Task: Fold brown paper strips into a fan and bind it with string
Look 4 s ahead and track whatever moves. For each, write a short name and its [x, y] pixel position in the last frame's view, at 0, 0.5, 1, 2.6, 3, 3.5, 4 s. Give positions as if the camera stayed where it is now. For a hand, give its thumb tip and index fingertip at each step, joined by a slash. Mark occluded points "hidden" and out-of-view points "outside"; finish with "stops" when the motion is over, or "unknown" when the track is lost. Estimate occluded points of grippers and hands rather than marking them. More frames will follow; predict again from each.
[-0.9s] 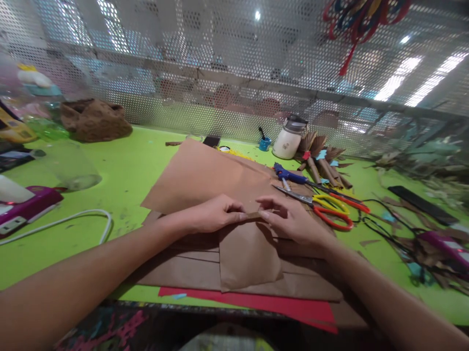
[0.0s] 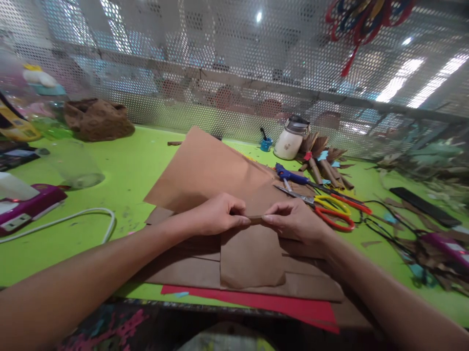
small pleated brown paper piece: [251, 251] [255, 244] [255, 245] [250, 242] [255, 246] [249, 239] [252, 238]
left hand: [254, 223]/[239, 228] [250, 217]/[238, 228] [251, 222]/[242, 226] [251, 204]/[255, 203] [252, 208]/[254, 201] [244, 211]/[241, 213] [244, 213]/[242, 213]
right hand: [264, 219]/[267, 224] [267, 216]/[266, 222] [266, 221]/[259, 224] [268, 215]/[255, 212] [261, 216]/[253, 218] stops

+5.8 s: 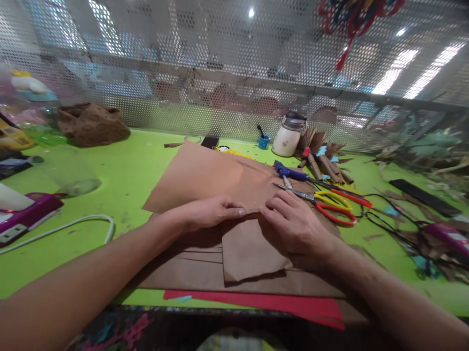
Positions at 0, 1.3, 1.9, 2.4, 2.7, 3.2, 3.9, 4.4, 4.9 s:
small pleated brown paper piece: [251, 246] [253, 243] [258, 245] [260, 249] [259, 239] [260, 232] [276, 273] [287, 277] [250, 227]
left hand: [255, 214]/[241, 230] [253, 220]/[250, 224] [253, 221]/[247, 228] [255, 224]/[248, 231] [251, 217]/[241, 224] [247, 208]/[240, 219] [253, 225]/[244, 238] [259, 237]/[250, 254] [248, 187]/[252, 196]
right hand: [268, 221]/[259, 216] [267, 218]/[265, 225] [265, 220]/[264, 227] [261, 226]/[267, 233] [270, 216]/[269, 222] [276, 210]/[275, 218] [274, 246]/[255, 229] [283, 250]/[262, 237] [276, 231]/[261, 228]

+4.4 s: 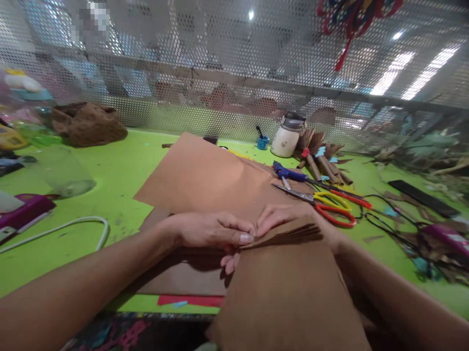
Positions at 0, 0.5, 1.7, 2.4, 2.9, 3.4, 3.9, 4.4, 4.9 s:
small pleated brown paper piece: [286, 283] [248, 229] [254, 243] [256, 243] [254, 245] [254, 247] [248, 245] [247, 240] [254, 245]
left hand: [257, 240]/[248, 257] [246, 188]/[250, 197] [245, 216]/[246, 221] [241, 217]/[247, 225] [242, 222]/[240, 228] [245, 224]/[246, 227] [250, 209]/[232, 226] [253, 216]/[252, 224] [257, 224]/[258, 227]
right hand: [282, 254]/[260, 240] [275, 234]/[260, 230] [265, 223]/[265, 229] [283, 230]/[272, 231] [269, 229]/[266, 227] [272, 235]/[264, 232] [275, 238]/[263, 229] [265, 219]/[256, 203] [262, 221]/[261, 224]

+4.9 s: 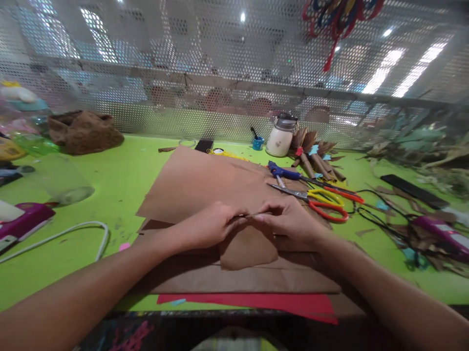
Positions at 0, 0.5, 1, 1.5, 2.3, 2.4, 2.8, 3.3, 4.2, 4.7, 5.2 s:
small pleated brown paper piece: [248, 243] [251, 245] [240, 248] [247, 235] [241, 244] [245, 241] [248, 244] [247, 240] [250, 236] [248, 237] [246, 240]
left hand: [251, 223]/[252, 226] [251, 226]/[247, 227] [245, 227]/[236, 230] [239, 211]/[229, 220] unknown
right hand: [256, 220]/[255, 223] [256, 221]/[259, 227] [262, 228]/[264, 234] [261, 211]/[267, 219] [263, 225]/[247, 227] [260, 222]/[248, 226] [250, 222]/[248, 226] [250, 221]/[251, 224] [274, 233]/[264, 231] [264, 229]/[261, 230] [267, 235]/[259, 232]

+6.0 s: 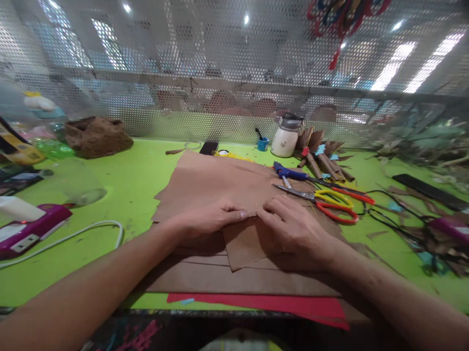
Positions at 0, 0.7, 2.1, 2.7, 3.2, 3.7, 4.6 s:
small pleated brown paper piece: [249, 242] [254, 243] [260, 232] [260, 227] [280, 267] [252, 218] [253, 233]
left hand: [251, 216]/[247, 231] [256, 224]/[256, 230] [248, 216]/[244, 224] [245, 208]/[235, 224] [254, 230]/[250, 238] [250, 206]/[254, 212] [245, 210]/[240, 214]
right hand: [275, 247]/[257, 222] [262, 220]/[256, 227] [271, 214]/[275, 221] [276, 208]/[282, 216] unknown

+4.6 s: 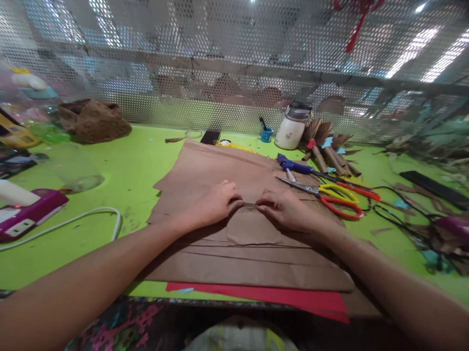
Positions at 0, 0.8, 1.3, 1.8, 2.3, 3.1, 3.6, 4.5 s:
left hand: [246, 202]/[240, 206] [252, 211]/[248, 214] [243, 209]/[243, 212] [242, 209]/[240, 215] [243, 210]/[241, 216] [250, 202]/[246, 212] [256, 208]/[253, 223] [257, 216]/[260, 219]
right hand: [261, 208]/[256, 208] [258, 212]/[257, 215] [268, 214]/[268, 220] [286, 222]/[277, 223] [283, 221]/[278, 224] [284, 224]/[276, 217] [272, 217]/[267, 213] [262, 210]/[263, 214]

